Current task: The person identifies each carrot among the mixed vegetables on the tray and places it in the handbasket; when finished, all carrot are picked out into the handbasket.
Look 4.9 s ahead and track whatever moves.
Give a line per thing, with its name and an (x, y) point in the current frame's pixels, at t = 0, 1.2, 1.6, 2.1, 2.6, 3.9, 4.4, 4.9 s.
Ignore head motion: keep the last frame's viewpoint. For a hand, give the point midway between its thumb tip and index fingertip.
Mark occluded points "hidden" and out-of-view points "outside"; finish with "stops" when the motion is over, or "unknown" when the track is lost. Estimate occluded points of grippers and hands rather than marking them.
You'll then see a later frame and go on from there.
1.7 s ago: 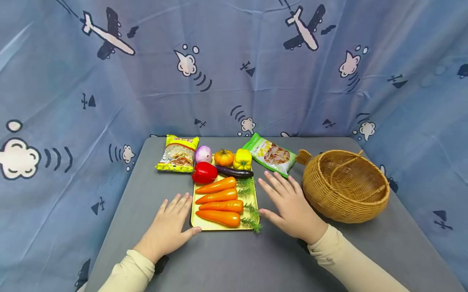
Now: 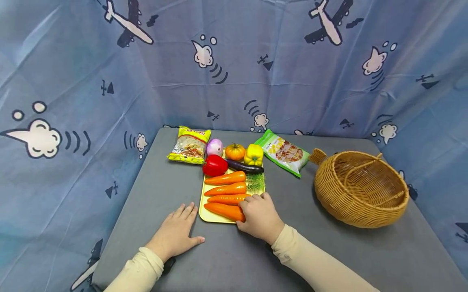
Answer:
orange carrot with green leaves: (226, 212) (301, 176) (346, 167) (366, 176) (363, 186) (369, 198) stops
right hand: (248, 216) (321, 183) (367, 176) (385, 187) (380, 191) (376, 174) (325, 162) (271, 182)

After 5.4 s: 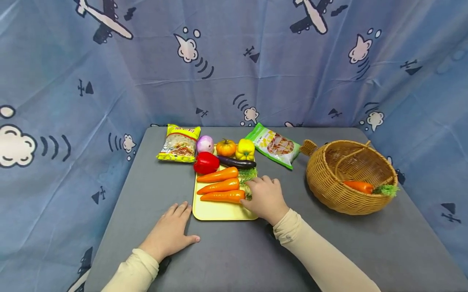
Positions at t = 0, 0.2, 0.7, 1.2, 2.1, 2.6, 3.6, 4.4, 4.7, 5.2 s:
orange carrot with green leaves: (224, 196) (224, 196) (225, 197) (241, 190) (340, 160) (361, 169) (352, 177) (347, 177) stops
left hand: (204, 221) (204, 221) (204, 221) (204, 217) (204, 212) (204, 209) (203, 204) stops
right hand: (251, 193) (248, 195) (246, 198) (262, 192) (365, 170) (385, 176) (369, 179) (358, 161) (324, 153) (265, 163)

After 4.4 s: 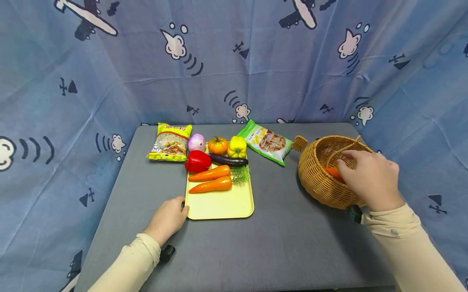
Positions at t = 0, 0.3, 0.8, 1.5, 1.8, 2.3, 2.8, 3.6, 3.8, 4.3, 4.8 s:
orange carrot with green leaves: (213, 185) (213, 185) (213, 185) (213, 185) (212, 186) (222, 180) (269, 161) (348, 154) (353, 160) (350, 168) hidden
right hand: (347, 156) (314, 149) (256, 160) (232, 184) (234, 185) (247, 181) (293, 164) (370, 162) (375, 165) (369, 166) (348, 147)

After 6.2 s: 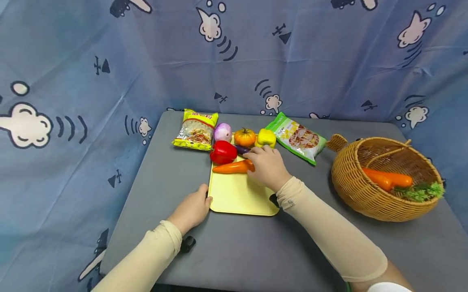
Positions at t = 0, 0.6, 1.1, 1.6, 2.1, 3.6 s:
orange carrot with green leaves: (234, 167) (233, 168) (247, 164) (301, 155) (388, 161) (393, 186)
right hand: (254, 163) (252, 167) (265, 167) (324, 159) (417, 170) (404, 185)

